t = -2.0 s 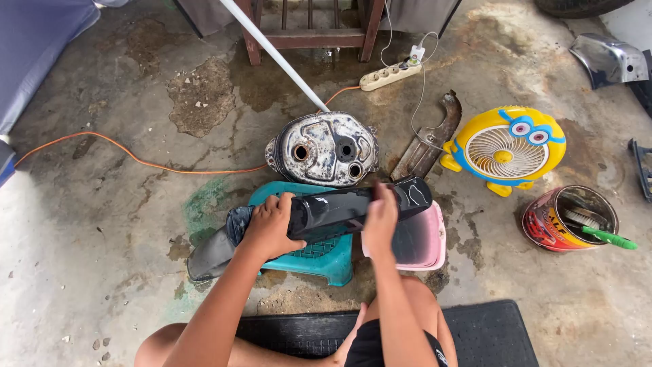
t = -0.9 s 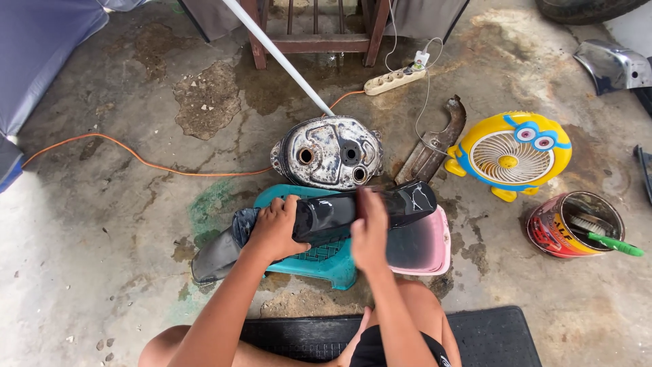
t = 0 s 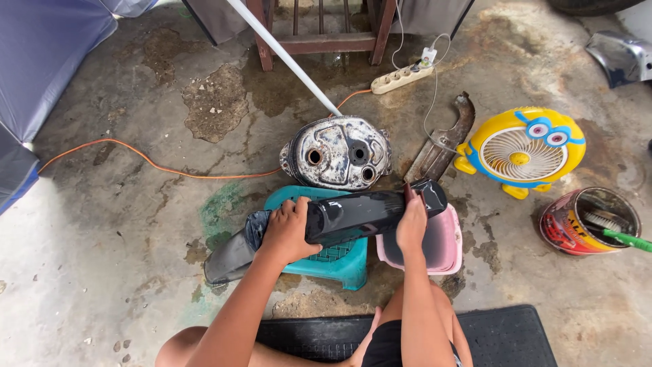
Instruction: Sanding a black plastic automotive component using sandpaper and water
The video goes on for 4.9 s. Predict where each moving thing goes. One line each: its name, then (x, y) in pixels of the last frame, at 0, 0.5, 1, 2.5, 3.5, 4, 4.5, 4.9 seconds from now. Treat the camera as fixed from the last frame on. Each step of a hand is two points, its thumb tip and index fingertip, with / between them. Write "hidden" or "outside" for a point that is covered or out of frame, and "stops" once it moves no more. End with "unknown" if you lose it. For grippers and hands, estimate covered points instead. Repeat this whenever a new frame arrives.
maroon sandpaper: (409, 194) (410, 191) (402, 191) (330, 220) (393, 195) (407, 191) (361, 205) (342, 215)
right hand: (416, 202)/(413, 189) (414, 201)/(413, 191) (405, 197)/(401, 187) (315, 244)/(322, 208) (382, 203)/(392, 189) (405, 197)/(407, 191) (350, 212)/(355, 190) (325, 228)/(337, 196)

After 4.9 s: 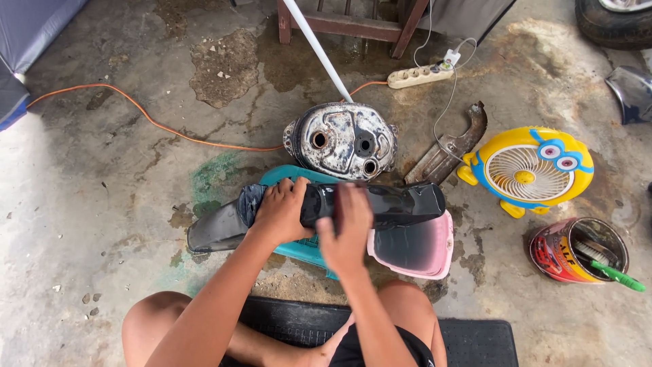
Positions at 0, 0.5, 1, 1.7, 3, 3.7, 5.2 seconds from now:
maroon sandpaper: (339, 204) (400, 188) (406, 191) (405, 189) (406, 191) (373, 195) (405, 190)
right hand: (320, 214)/(338, 184) (394, 195)/(399, 186) (404, 199)/(406, 192) (409, 201)/(407, 193) (402, 194)/(406, 192) (360, 200)/(375, 182) (403, 195)/(409, 187)

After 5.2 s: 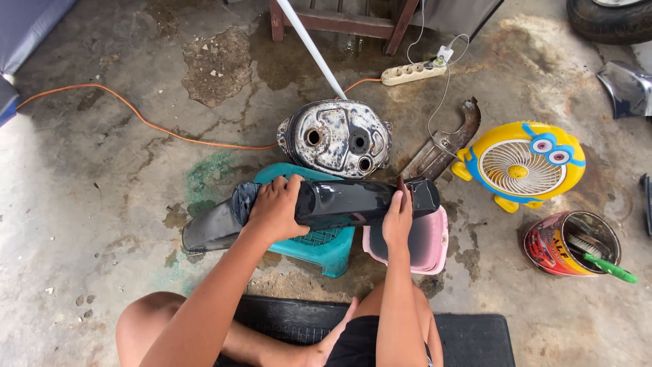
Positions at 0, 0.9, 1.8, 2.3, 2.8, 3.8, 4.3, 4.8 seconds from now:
maroon sandpaper: (399, 187) (402, 186) (400, 188) (398, 185) (403, 188) (420, 188) stops
right hand: (397, 191)/(403, 183) (405, 192)/(408, 185) (409, 178)/(403, 178) (402, 187)/(403, 186) (411, 186)/(405, 181) (423, 193)/(426, 185) (419, 191)/(423, 182) (424, 192)/(428, 187)

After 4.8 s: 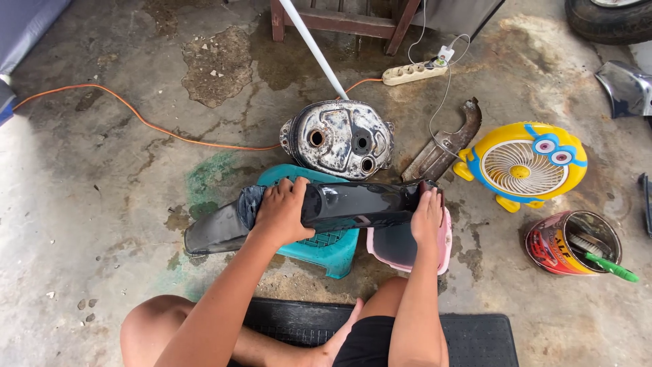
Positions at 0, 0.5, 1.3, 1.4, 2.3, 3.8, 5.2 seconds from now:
maroon sandpaper: (424, 189) (412, 191) (414, 189) (407, 190) (402, 192) (406, 193) (396, 191)
right hand: (428, 193)/(432, 188) (420, 189)/(416, 187) (420, 188)/(420, 184) (411, 180)/(407, 185) (410, 178)/(402, 186) (415, 174)/(405, 183) (409, 184)/(398, 192)

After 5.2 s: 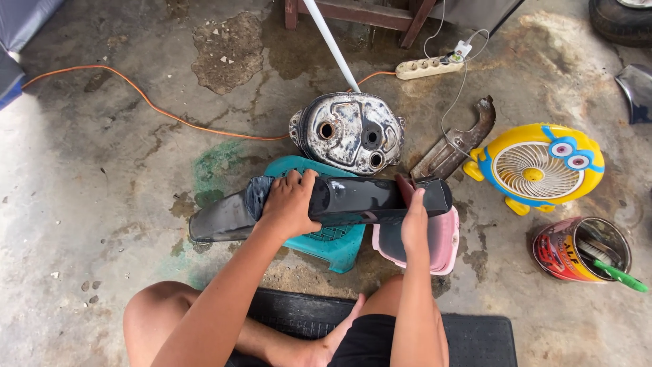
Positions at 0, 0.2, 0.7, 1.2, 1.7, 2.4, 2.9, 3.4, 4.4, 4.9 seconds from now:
maroon sandpaper: (405, 189) (411, 186) (412, 187) (434, 185) (428, 187) (435, 183) (407, 189) (346, 200) (331, 204) (418, 191)
right hand: (420, 182)/(408, 190) (419, 183)/(416, 184) (422, 191)/(418, 190) (432, 187)/(438, 182) (434, 195)/(434, 183) (426, 176)/(437, 176) (408, 190)/(410, 192) (334, 215)/(344, 182) (308, 229)/(327, 189) (423, 200)/(422, 188)

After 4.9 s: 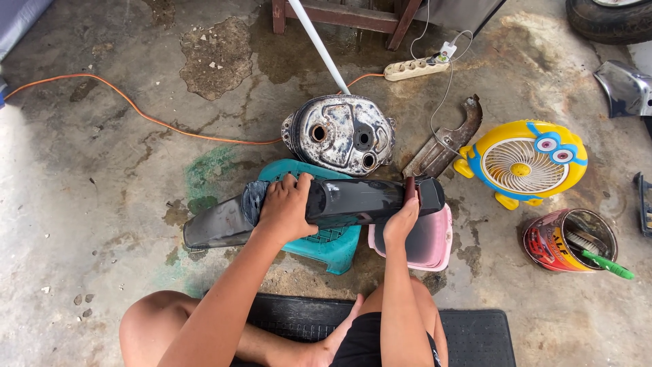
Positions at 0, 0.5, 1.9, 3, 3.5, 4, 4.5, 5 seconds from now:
maroon sandpaper: (410, 190) (334, 202) (335, 196) (392, 183) (332, 199) (331, 200) (328, 190) (317, 190)
right hand: (415, 198)/(413, 186) (320, 225)/(330, 187) (315, 215)/(330, 177) (393, 193)/(392, 177) (313, 222)/(327, 186) (307, 223)/(328, 183) (309, 214)/(317, 175) (295, 214)/(311, 175)

